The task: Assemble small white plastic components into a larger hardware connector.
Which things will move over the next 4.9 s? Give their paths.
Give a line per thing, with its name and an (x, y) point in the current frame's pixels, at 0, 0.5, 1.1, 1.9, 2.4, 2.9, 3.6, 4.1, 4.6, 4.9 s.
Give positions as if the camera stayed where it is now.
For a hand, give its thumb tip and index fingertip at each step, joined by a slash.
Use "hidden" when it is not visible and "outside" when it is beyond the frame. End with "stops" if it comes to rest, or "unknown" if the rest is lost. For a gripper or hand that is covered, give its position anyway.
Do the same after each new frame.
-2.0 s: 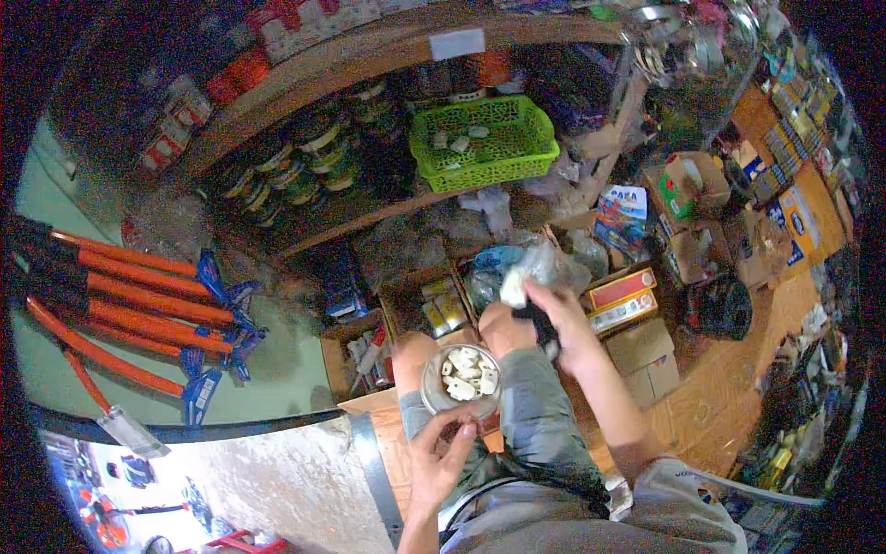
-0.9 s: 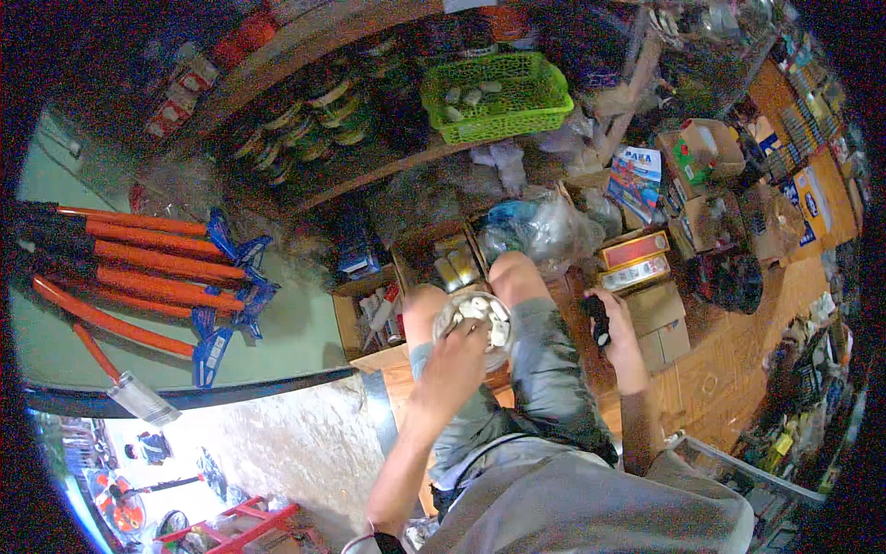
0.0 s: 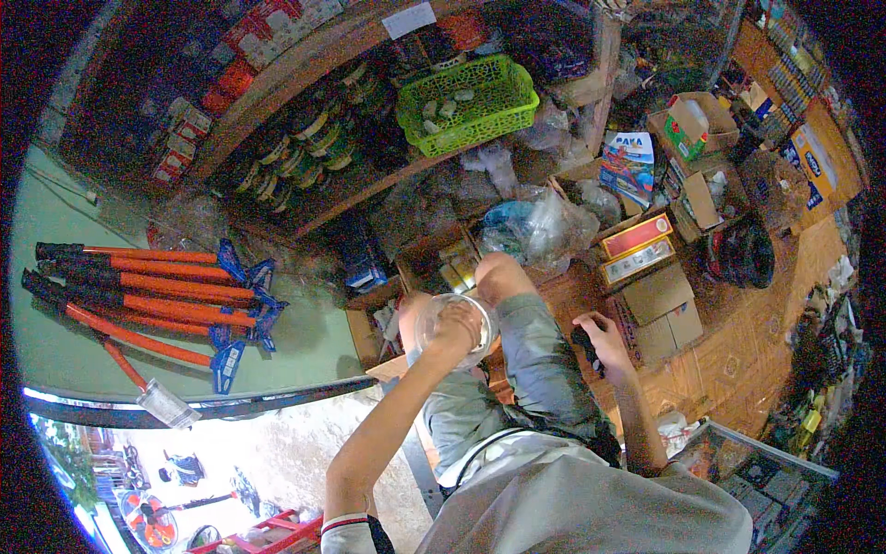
black cloth: (586, 345) (594, 333) (456, 392) (428, 405) (449, 382) (451, 367) (450, 369) (439, 366) (437, 383) (435, 406)
white plastic plug connector: hidden (443, 342) (433, 393) (417, 383) (440, 394) (427, 377) (435, 382) (426, 383) (417, 384) (412, 384)
left hand: (471, 329)/(470, 318) (436, 356)/(439, 332) (434, 400)/(428, 387) (414, 398)/(414, 385) (449, 399)/(430, 387) (423, 385)/(415, 359) (416, 384)/(420, 371) (416, 380)/(429, 367) (405, 373)/(403, 358) (387, 372)/(404, 362)
right hand: (580, 319)/(574, 325) (598, 305)/(591, 310) (431, 389)/(451, 382) (416, 398)/(426, 384) (428, 376)/(445, 366) (432, 357)/(438, 347) (433, 362)/(442, 353) (424, 352)/(432, 345) (420, 368)/(431, 360) (419, 396)/(433, 381)

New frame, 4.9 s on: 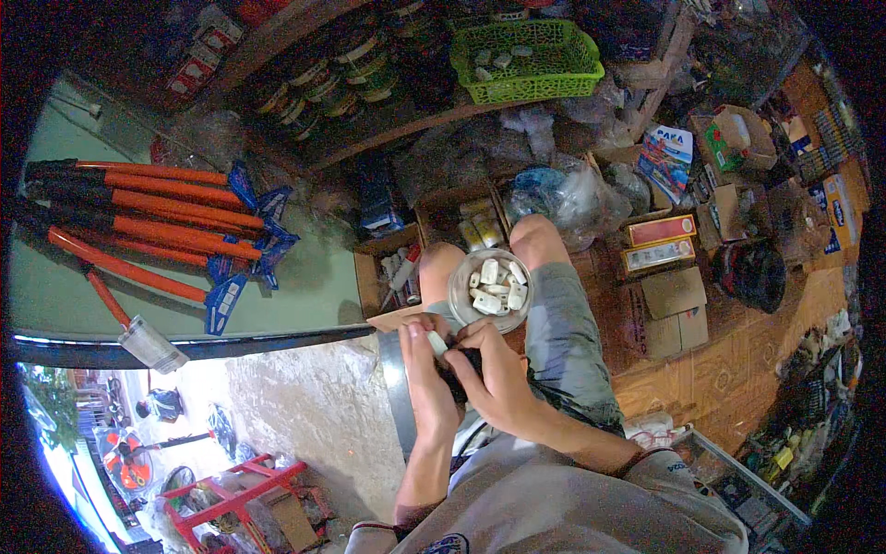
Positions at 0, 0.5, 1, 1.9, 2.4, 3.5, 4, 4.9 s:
black cloth: (462, 371) (454, 365) (472, 350) (503, 324) (493, 342) (509, 341) (514, 338) (497, 322)
white plastic plug connector: (438, 343) (430, 338) (446, 335) (473, 329) (475, 348) (467, 320) (473, 322) (471, 341)
left hand: (412, 327)/(431, 317) (401, 336)/(417, 286) (422, 328)/(445, 286) (451, 318)/(461, 286) (452, 339)/(461, 332) (468, 323)/(468, 304) (467, 329)/(461, 297) (489, 358)/(458, 312)
right hand: (447, 359)/(464, 344) (441, 341)/(455, 334) (442, 332)/(457, 323) (494, 299)/(501, 294) (477, 325)/(491, 314) (493, 335)/(507, 323) (500, 335)/(495, 305) (475, 321)/(468, 302)

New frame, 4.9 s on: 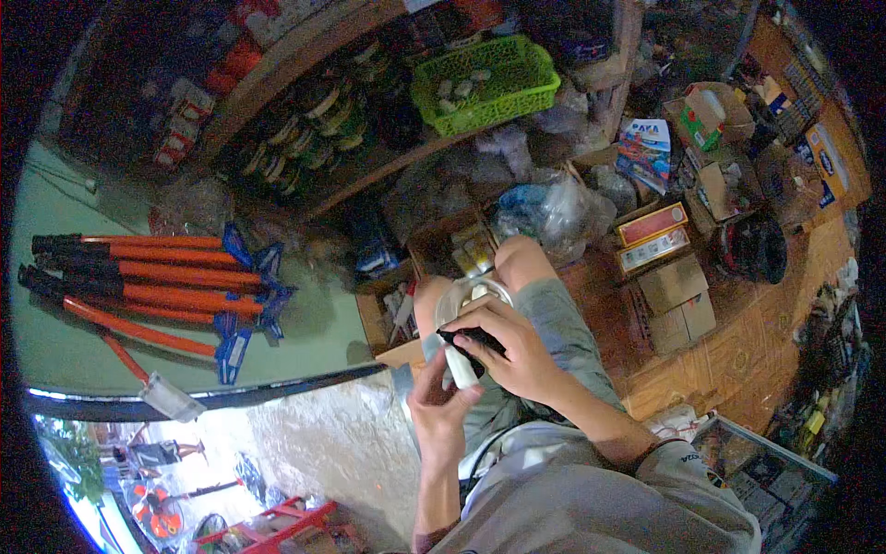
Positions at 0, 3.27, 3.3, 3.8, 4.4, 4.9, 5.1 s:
black cloth: (478, 346) (538, 309) (538, 310) (535, 313) (536, 326) (485, 354) (463, 375)
white plastic plug connector: hidden hidden hidden hidden (443, 341) (456, 355) (436, 357)
left hand: (478, 381)/(445, 341) (449, 411)/(462, 378) (469, 377)/(476, 346) (505, 325)/(508, 307) (430, 334)/(437, 317) (458, 363)/(450, 339) (432, 358)/(430, 334)
right hand: (457, 348)/(448, 331) (540, 281)/(529, 277) (540, 281)/(529, 277) (535, 285)/(526, 281) (532, 296)/(527, 296) (461, 337)/(471, 334) (448, 353)/(456, 352)

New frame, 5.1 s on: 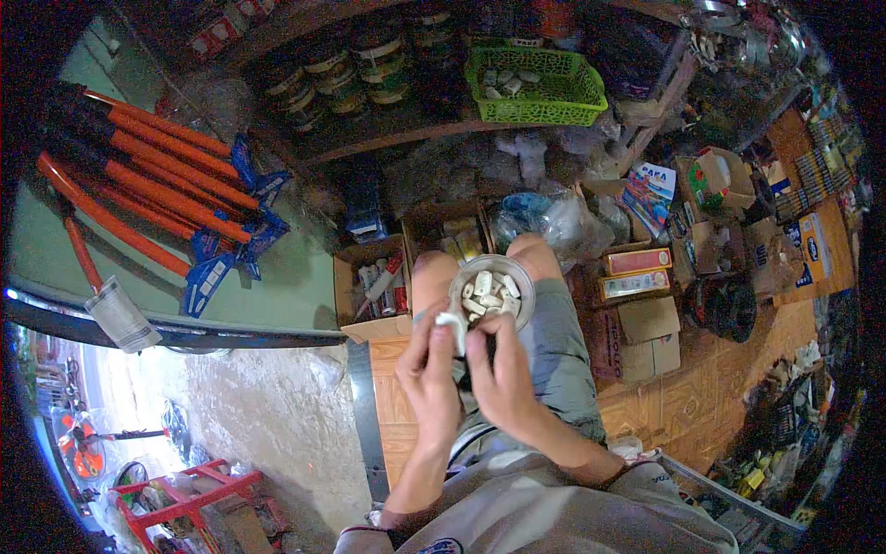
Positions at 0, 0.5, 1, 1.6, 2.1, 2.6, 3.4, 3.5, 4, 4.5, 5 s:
black cloth: (479, 353) (524, 318) (537, 311) (523, 323) (497, 341) (495, 350) (524, 337) (526, 335) (525, 321) (520, 302) (555, 300)
white plastic plug connector: (451, 330) (494, 326) (508, 331) (488, 338) (483, 318) (477, 323) (494, 333) (500, 327) (497, 336) (501, 327) (487, 321)
left hand: (449, 329)/(448, 304) (496, 343)/(476, 301) (504, 341)/(497, 316) (483, 342)/(488, 330) (474, 333)/(469, 314) (479, 334)/(471, 318) (501, 343)/(490, 319) (501, 347)/(488, 316) (498, 345)/(485, 326) (497, 336)/(495, 313) (481, 325)/(479, 307)
right hand: (470, 326)/(474, 328) (521, 290)/(511, 299) (528, 300)/(520, 302) (504, 307)/(519, 301) (516, 296)/(508, 300) (505, 306)/(500, 318) (524, 302)/(523, 301) (526, 297)/(526, 300) (519, 299)/(522, 294) (524, 281)/(518, 283) (565, 251)/(554, 267)

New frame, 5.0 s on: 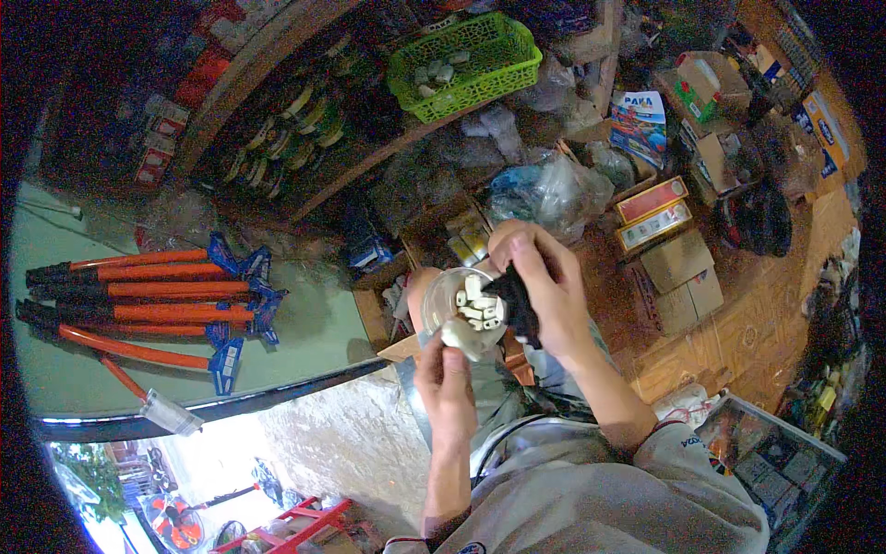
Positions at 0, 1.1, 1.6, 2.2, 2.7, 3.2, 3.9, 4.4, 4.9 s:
black cloth: (516, 305) (483, 338) (483, 338) (515, 314) (514, 299) (546, 321) (498, 72) (579, 260) (633, 296)
white plastic plug connector: (461, 338) (438, 327) (439, 333) (477, 350) (509, 363) (497, 329) hidden hidden hidden
left hand: (452, 346)/(453, 325) (442, 343)/(442, 318) (438, 342)/(446, 337) (472, 362)/(472, 328) (507, 368)/(501, 347) (504, 341)/(470, 312) (437, 402)/(434, 391) (471, 351)/(469, 336) (494, 308)/(495, 292)
right hand: (510, 251)/(509, 268) (454, 307)/(481, 322) (458, 308)/(484, 326) (483, 285)/(511, 302) (493, 259)/(512, 268) (508, 325)/(503, 313) (479, 50)/(474, 49) (557, 222)/(554, 229) (628, 259)/(620, 265)

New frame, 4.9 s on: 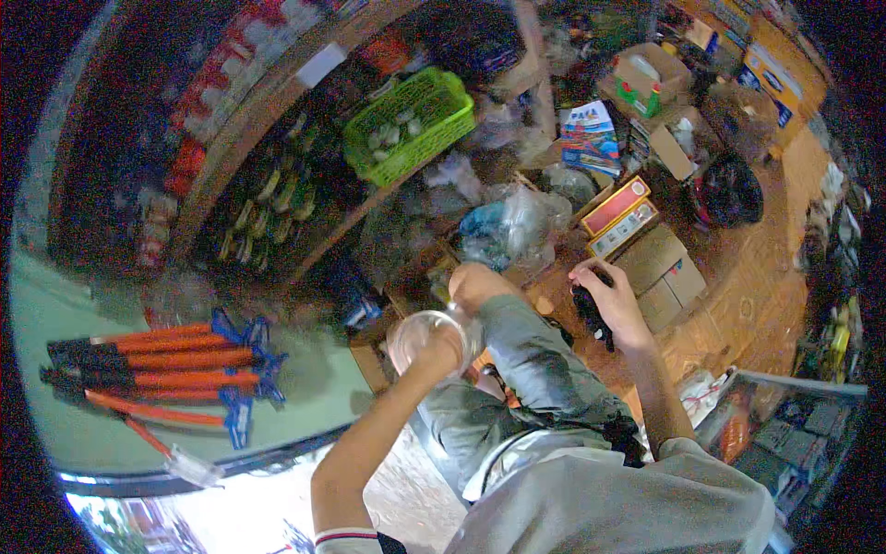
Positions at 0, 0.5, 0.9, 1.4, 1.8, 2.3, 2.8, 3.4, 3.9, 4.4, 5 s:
black cloth: (591, 305) (592, 311) (464, 374) (439, 366) (449, 359) (444, 376) (432, 355) (427, 361) (405, 372) (429, 371) (433, 386)
white plastic plug connector: hidden (408, 353) (443, 383) (440, 394) (447, 393) (418, 363) (439, 386) (422, 383) (390, 387) (408, 404) (401, 414)
left hand: (475, 342)/(475, 327) (429, 357)/(411, 336) (441, 400)/(432, 369) (444, 397)/(436, 397) (451, 395)/(440, 396) (417, 379)/(410, 366) (446, 394)/(418, 369) (422, 394)/(407, 370) (386, 396)/(383, 375) (388, 411)/(406, 383) (422, 408)/(403, 399)
right hand: (578, 273)/(573, 279) (601, 270)/(587, 279) (443, 343)/(445, 348) (413, 344)/(429, 349) (425, 344)/(440, 356) (425, 349)/(443, 365) (415, 333)/(425, 345) (410, 346)/(422, 355) (383, 333)/(400, 352) (440, 363)/(432, 330) (444, 347)/(444, 331)

